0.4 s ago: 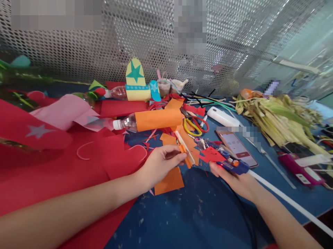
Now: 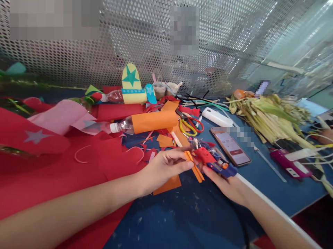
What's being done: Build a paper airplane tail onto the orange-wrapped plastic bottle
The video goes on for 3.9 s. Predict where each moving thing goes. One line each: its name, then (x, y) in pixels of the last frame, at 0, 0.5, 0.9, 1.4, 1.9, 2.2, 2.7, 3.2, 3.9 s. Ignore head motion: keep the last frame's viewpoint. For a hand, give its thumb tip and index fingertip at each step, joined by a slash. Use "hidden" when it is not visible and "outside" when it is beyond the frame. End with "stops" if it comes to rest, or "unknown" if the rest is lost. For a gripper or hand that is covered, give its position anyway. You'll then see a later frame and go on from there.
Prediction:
folded orange paper strip: (195, 167) (194, 166) (196, 168) (207, 200) (218, 195) (219, 193) (219, 193) (216, 191) (212, 189)
blue hot glue gun: (217, 163) (206, 164) (208, 166) (210, 170) (214, 168) (222, 171) (225, 169) (222, 167) (212, 158)
red paper scrap: (205, 156) (196, 157) (199, 158) (196, 159) (201, 157) (208, 156) (210, 152) (208, 151) (206, 171)
left hand: (196, 164)/(198, 168) (196, 160)/(195, 165) (196, 163)/(196, 169) (214, 198)/(213, 203) (225, 195)/(222, 199) (223, 196)/(227, 203) (222, 194)/(228, 202) (220, 191)/(225, 200) (214, 189)/(220, 199)
right hand: (204, 166)/(197, 159) (211, 183)/(216, 163) (241, 194)/(250, 196) (234, 193)/(243, 195) (239, 195)/(249, 200) (251, 203)/(265, 210) (247, 196)/(259, 189) (216, 150)/(219, 150) (218, 170)/(215, 176)

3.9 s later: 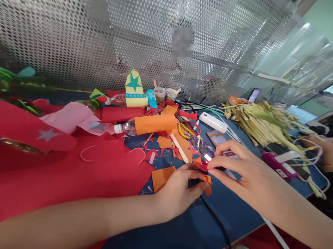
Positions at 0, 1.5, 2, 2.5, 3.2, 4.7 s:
folded orange paper strip: (208, 185) (209, 190) (209, 190) (209, 188) (204, 174) (166, 162)
blue hot glue gun: (207, 155) (209, 161) (210, 162) (209, 160) (203, 149) (202, 154)
left hand: (210, 185)/(214, 193) (211, 188)/(216, 190) (211, 189)/(217, 193) (211, 186)/(216, 189) (208, 172)/(209, 174) (169, 160)/(171, 161)
right hand: (213, 165)/(210, 171) (190, 141)/(187, 140) (181, 141)/(179, 137) (195, 144)/(188, 140) (201, 159)/(188, 159) (207, 158)/(205, 154)

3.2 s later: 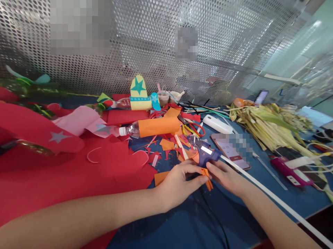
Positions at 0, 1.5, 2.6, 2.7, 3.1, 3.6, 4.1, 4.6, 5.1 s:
folded orange paper strip: (207, 178) (168, 165) (171, 166) (170, 167) stops
blue hot glue gun: (206, 152) (206, 157) (205, 175) (204, 177) (205, 178) (206, 181) (205, 180) (211, 186) (210, 185)
left hand: (212, 177)/(212, 179) (172, 163)/(173, 164) (171, 164)/(172, 167) (171, 165)/(172, 167) (172, 167)/(173, 167) (173, 168)/(176, 159) (173, 167)/(176, 158) (171, 167)/(176, 160) (172, 167)/(174, 164)
right hand: (204, 163)/(191, 162) (210, 162)/(209, 157) (197, 188)/(195, 179) (197, 187)/(195, 174) (196, 187)/(193, 178) (197, 192)/(194, 173) (196, 187)/(192, 179) (202, 195)/(198, 178) (199, 192)/(197, 185)

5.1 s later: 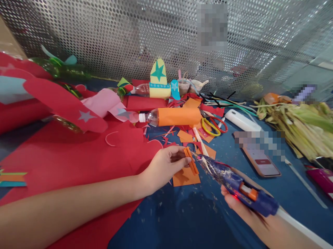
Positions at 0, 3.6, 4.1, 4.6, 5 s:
blue hot glue gun: (238, 186) hidden hidden hidden (249, 171)
left hand: (192, 159)/(193, 156) (190, 156)/(184, 150) stops

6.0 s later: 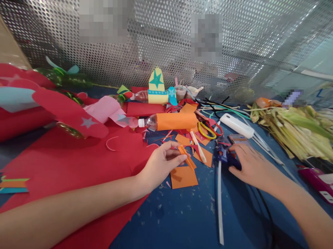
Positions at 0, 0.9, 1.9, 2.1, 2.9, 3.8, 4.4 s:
folded orange paper strip: (187, 158) (190, 159) (197, 164) (202, 171) (195, 172) (196, 167) (195, 165)
blue hot glue gun: (225, 155) (228, 149) stops
left hand: (187, 156)/(181, 151) (191, 160)/(183, 155) (196, 169)/(200, 166) (195, 174)/(205, 172) (193, 174)/(199, 174) (191, 171)/(197, 168) (190, 170)/(194, 166)
right hand: (230, 161)/(229, 153) (200, 166)/(199, 167) (210, 165)/(208, 166) (203, 172)/(202, 165) (206, 173)/(201, 174) (203, 168)/(201, 168) (204, 167)/(203, 168)

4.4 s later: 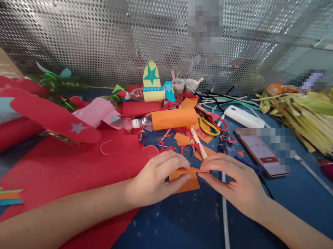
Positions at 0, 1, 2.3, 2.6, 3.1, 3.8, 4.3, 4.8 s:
folded orange paper strip: (194, 170) (191, 167) (194, 160) (193, 160) (188, 167) (190, 176) (191, 174) (190, 179)
blue hot glue gun: (231, 150) (231, 150) (231, 150) (231, 150) (231, 150) (235, 162) (266, 205) (247, 214)
left hand: (188, 175)/(192, 172) (187, 169)/(192, 168) (187, 162)/(187, 160) (188, 159)/(188, 156) (189, 158)/(189, 161) (193, 173)/(187, 161) (195, 174)/(188, 166) (192, 180)/(193, 167)
right hand: (204, 172)/(203, 174) (203, 169)/(200, 172) (206, 161)/(202, 162) (203, 163)/(202, 161) (233, 151)/(230, 145) (242, 173)/(236, 160) (240, 200)/(241, 190) (229, 211)/(228, 198)

